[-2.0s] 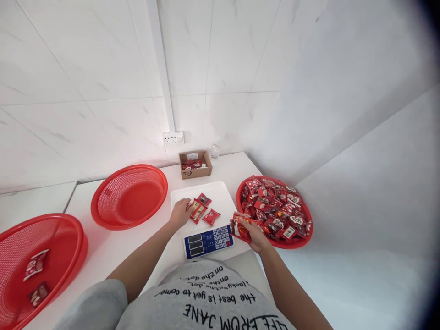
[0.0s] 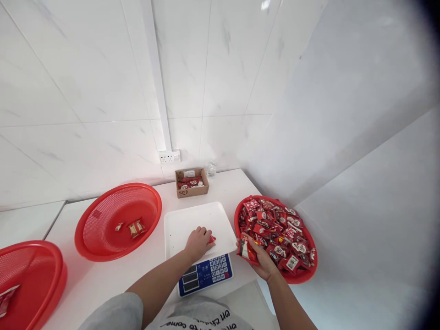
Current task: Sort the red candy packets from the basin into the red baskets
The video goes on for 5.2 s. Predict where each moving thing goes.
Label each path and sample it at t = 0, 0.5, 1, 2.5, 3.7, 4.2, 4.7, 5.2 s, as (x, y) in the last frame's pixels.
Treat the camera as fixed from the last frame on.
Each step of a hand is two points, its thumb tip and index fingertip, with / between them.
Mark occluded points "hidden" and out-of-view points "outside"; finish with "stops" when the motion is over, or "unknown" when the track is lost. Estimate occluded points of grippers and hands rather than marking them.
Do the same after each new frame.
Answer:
dark red candy packet: (208, 236) (148, 214) (120, 217) stops
red candy packet: (212, 240) (153, 216) (145, 228) stops
large red and yellow candy packet: (248, 249) (247, 253) (205, 256) (192, 239) stops
small orange-red candy packet: hidden hidden hidden (283, 252) (205, 249) (199, 250) stops
left hand: (215, 244)/(212, 238) (155, 213)/(151, 210) (199, 249)/(201, 246) (186, 254)/(186, 238) (173, 257)/(178, 250) (195, 253)/(197, 238) (213, 249)/(215, 230) (210, 249)/(211, 233)
right hand: (248, 238)/(243, 234) (248, 239)/(244, 234) (211, 238)/(205, 237) (272, 243)/(273, 239) (215, 241)/(213, 230) (215, 242)/(210, 234) (280, 259)/(278, 250) (270, 258)/(265, 248)

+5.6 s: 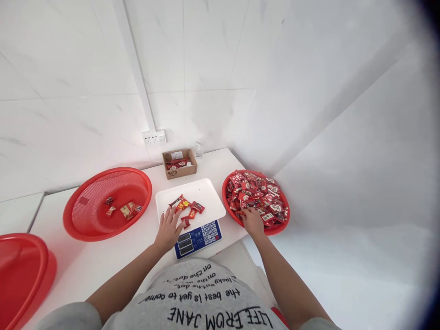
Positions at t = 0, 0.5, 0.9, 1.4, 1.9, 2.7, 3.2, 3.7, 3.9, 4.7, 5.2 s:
large red and yellow candy packet: (180, 204) (180, 204) (180, 204) (182, 200) (182, 202) (189, 207) (191, 205) (195, 207) (195, 205) (194, 212) (194, 212)
red and black candy packet: (185, 222) (183, 222) (180, 222) hidden hidden (166, 210) stops
left hand: (182, 222)/(181, 210) (186, 231)/(189, 222) (181, 226)/(179, 211) (194, 217)/(191, 200) (191, 224)/(197, 211) (193, 215)/(191, 199) (195, 215)/(190, 198) (194, 218)/(197, 204) (198, 209)/(191, 198) (184, 210)/(179, 198) (182, 214)/(184, 210)
right hand: (243, 214)/(240, 210) (200, 213)/(197, 210) (226, 212)/(224, 206) (234, 217)/(233, 212) stops

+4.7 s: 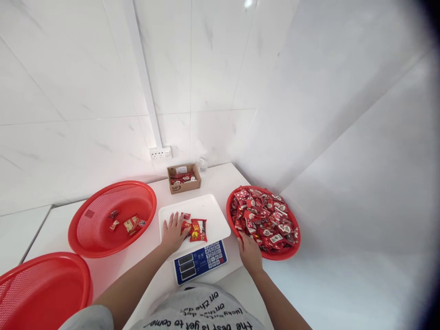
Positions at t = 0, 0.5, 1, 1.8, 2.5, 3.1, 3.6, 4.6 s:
red plastic mesh basket: (43, 295) (43, 295) (43, 295) (43, 295) (43, 295) (43, 295) (48, 308) (104, 263)
left hand: (187, 228)/(183, 215) (185, 232)/(188, 227) (189, 240)/(188, 226) (200, 230)/(195, 217) (189, 228)/(187, 214) (123, 249)/(108, 239) (128, 269)/(132, 245) (181, 240)/(186, 228)
right hand: (239, 238)/(238, 232) (240, 238)/(239, 232) (239, 238)/(239, 232) (240, 238)/(239, 232) (240, 238)/(238, 232) (239, 239)/(239, 232) (240, 239)/(240, 233) (191, 248)/(187, 232)

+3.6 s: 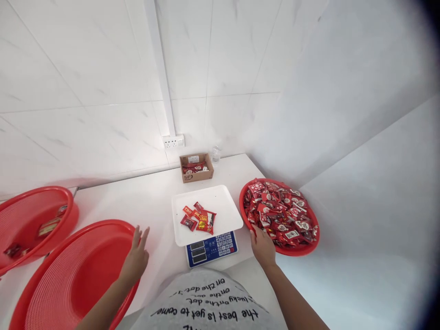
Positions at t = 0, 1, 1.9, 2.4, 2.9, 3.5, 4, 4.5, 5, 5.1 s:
small orange-red candy packet: (196, 215) hidden hidden hidden (190, 214) (153, 228) (154, 237) (154, 247) stops
red and black candy packet: (189, 222) hidden (199, 218) (198, 225) (196, 226) (196, 226) (194, 222) (197, 224) stops
red plastic mesh basket: (79, 278) (126, 240) stops
left hand: (144, 248)/(148, 227) (193, 227)/(198, 216) (200, 224)/(204, 214) (200, 219)/(200, 218) (189, 211)/(189, 214) (159, 227)/(158, 230) (191, 219)/(193, 218) (195, 223)/(196, 214) (198, 228)/(199, 222) (196, 228)/(198, 222)
right hand: (252, 231)/(252, 225) (202, 235)/(199, 219) (208, 232)/(202, 220) (207, 232)/(202, 221) (204, 232)/(201, 221) (200, 228)/(197, 221) (200, 230)/(199, 215) (209, 226)/(209, 212) stops

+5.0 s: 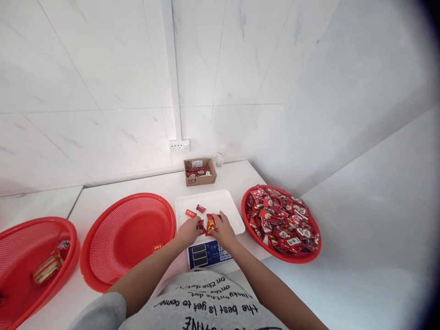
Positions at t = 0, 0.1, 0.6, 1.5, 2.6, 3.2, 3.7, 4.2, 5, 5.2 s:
large red and yellow candy packet: (212, 224) (212, 224) (217, 224) (139, 231) (137, 231) (156, 232) (139, 227) stops
small dark red candy packet: (201, 208) (201, 208) (201, 208) (196, 214) (150, 230) hidden hidden hidden hidden hidden
red and black candy packet: (201, 226) (199, 227) hidden hidden hidden hidden hidden hidden (123, 248) (123, 248)
red plastic mesh basket: (129, 239) (129, 239) (129, 239) (129, 239) (129, 239) (129, 239) (128, 238) (116, 227) stops
left hand: (201, 230)/(202, 225) (199, 230)/(201, 224) (163, 227)/(161, 220) (167, 223)/(165, 215) (151, 240)/(143, 229) (161, 239)/(156, 229) (169, 247)/(169, 231) (154, 227)/(155, 216) (227, 225)/(227, 229) (228, 235)/(223, 239)
right hand: (213, 231)/(212, 214) (212, 231)/(212, 214) (215, 224)/(218, 214) (196, 221)/(189, 218) (235, 237)/(234, 228) (234, 241)/(231, 234) (252, 237)/(248, 229) (264, 233)/(261, 225) (233, 224)/(229, 223) (226, 229)/(227, 229)

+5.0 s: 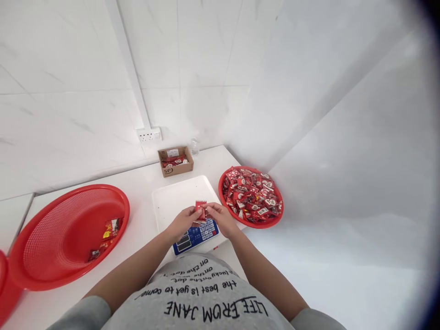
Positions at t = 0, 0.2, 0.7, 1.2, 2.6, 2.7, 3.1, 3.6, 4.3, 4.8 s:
red candy packet: (201, 210) (203, 214) (201, 217) (179, 206) (184, 211) (186, 212) (182, 214) stops
red candy packet: hidden hidden hidden (243, 201) (191, 195) (190, 195) (189, 204) (190, 202) (188, 201) (187, 206)
left hand: (203, 209)/(204, 212) (204, 217)/(201, 222) (204, 220)/(198, 230) (178, 212)/(176, 216) (183, 215)/(184, 204) (184, 218)/(188, 207) (180, 219)/(185, 209) (176, 212)/(183, 207) (187, 216)/(186, 206) (184, 215)/(182, 206)
right hand: (208, 207)/(205, 206) (202, 213)/(204, 212) (204, 216)/(206, 223) (244, 202)/(242, 197) (196, 206)/(192, 196) (195, 205)/(189, 196) (194, 210)/(188, 201) (194, 217)/(188, 214) (188, 218)/(187, 205) (190, 216)/(186, 208)

